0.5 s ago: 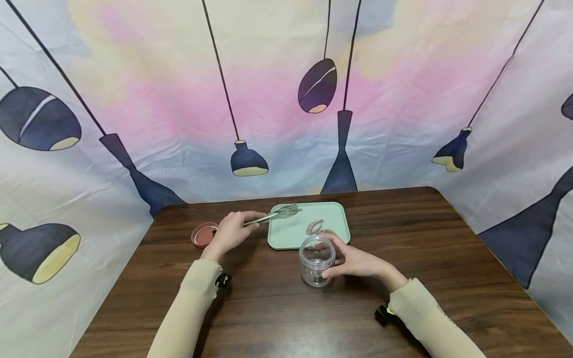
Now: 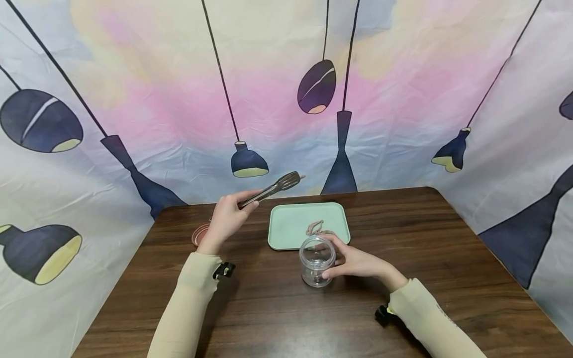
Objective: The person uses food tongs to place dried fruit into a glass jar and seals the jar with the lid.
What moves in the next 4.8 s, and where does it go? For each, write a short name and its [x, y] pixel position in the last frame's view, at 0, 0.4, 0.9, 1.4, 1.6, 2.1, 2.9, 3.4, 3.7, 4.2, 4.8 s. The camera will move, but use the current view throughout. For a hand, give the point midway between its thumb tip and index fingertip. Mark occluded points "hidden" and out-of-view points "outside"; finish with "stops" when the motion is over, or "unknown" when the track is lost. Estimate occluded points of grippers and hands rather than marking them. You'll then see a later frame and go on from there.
metal food tongs: [262, 194] [264, 203] [260, 220] [264, 232] [268, 236] [271, 238] [266, 204] [276, 212] [282, 225] [281, 228] [279, 229]
pink dried fruit strip: [301, 177] [308, 190] [312, 215] [319, 234] [322, 241] hidden hidden hidden hidden hidden hidden
left hand: [254, 197] [254, 206] [251, 223] [258, 233] [262, 238] [264, 240] [261, 206] [271, 213] [277, 227] [274, 229] [274, 231]

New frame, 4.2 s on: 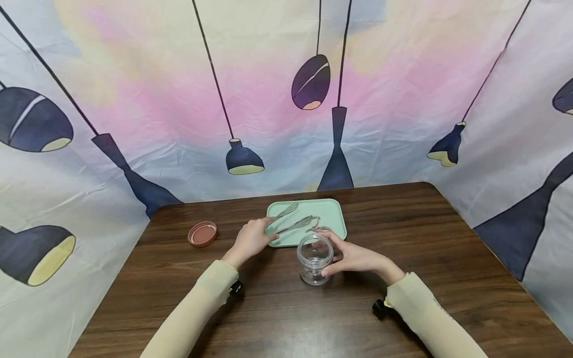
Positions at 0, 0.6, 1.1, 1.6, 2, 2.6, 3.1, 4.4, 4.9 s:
metal food tongs: [277, 226] [275, 227] [275, 226] [267, 213] [259, 198] [256, 203] [234, 199] [258, 228] [265, 234]
pink dried fruit strip: [310, 220] [309, 218] [309, 216] [303, 199] [291, 181] [298, 188] [287, 182] [316, 230] [320, 241]
left hand: [270, 227] [270, 228] [270, 229] [262, 215] [252, 201] [248, 205] [227, 201] [247, 230] [257, 238]

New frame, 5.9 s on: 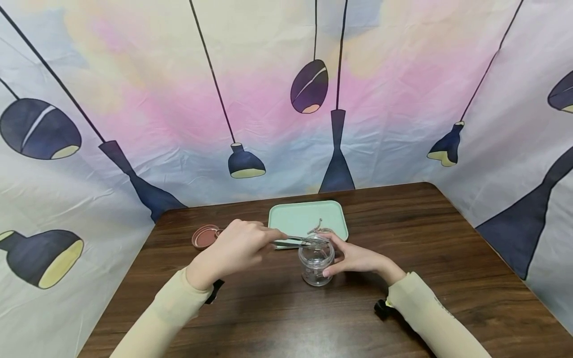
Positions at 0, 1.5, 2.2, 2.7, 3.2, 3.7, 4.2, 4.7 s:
metal food tongs: [280, 240] [282, 209] [287, 218] [290, 232] [289, 233] [284, 229] [271, 226] [264, 222]
pink dried fruit strip: [318, 225] [318, 225] [318, 225] [318, 225] [318, 225] [313, 219] [298, 210] [290, 206]
left hand: [270, 242] [281, 210] [286, 218] [289, 231] [289, 234] [280, 230] [267, 226] [259, 224]

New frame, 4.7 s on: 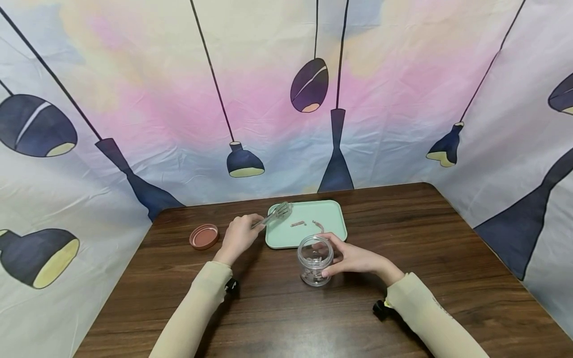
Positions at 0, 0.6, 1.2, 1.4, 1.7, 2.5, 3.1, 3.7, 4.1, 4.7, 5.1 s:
metal food tongs: [262, 222] [255, 206] [252, 182] [252, 177] [250, 174] [256, 192] [258, 206] [263, 222] [264, 231] [264, 241] [263, 244]
pink dried fruit strip: [289, 206] [282, 185] [279, 155] [284, 145] [285, 138] [293, 196] [298, 236] stops
left hand: [257, 223] [249, 206] [244, 185] [244, 181] [242, 179] [244, 199] [249, 212] [256, 223] [256, 233] [259, 245] [259, 246]

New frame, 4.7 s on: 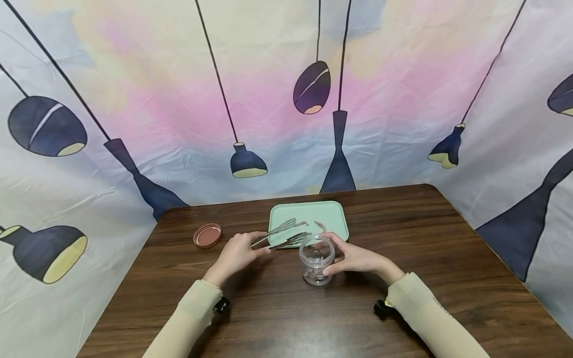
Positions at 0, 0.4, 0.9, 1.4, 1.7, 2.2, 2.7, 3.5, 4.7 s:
metal food tongs: [267, 241] [266, 243] [266, 243] [265, 240] [263, 233] [259, 223] [267, 231] [269, 247] [272, 254]
pink dried fruit strip: [300, 236] [300, 236] [302, 234] [301, 229] [298, 219] [297, 207] [311, 214] [321, 229] [321, 240]
left hand: [262, 244] [261, 245] [262, 244] [261, 241] [256, 235] [251, 227] [258, 235] [265, 249] [266, 256]

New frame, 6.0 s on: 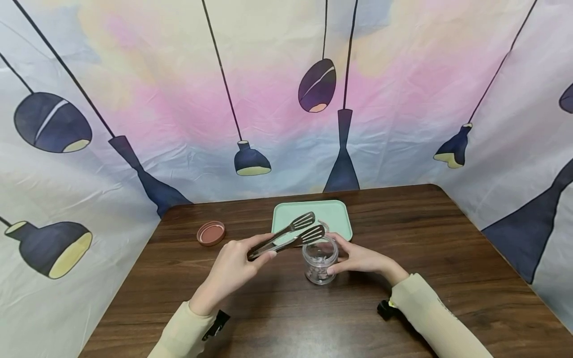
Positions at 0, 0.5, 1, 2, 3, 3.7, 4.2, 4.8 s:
metal food tongs: [273, 243] [267, 230] [267, 219] [278, 219] [280, 231] [281, 230] [280, 230] [278, 220]
left hand: [269, 245] [263, 232] [263, 219] [275, 219] [276, 231] [277, 232] [277, 232] [273, 224]

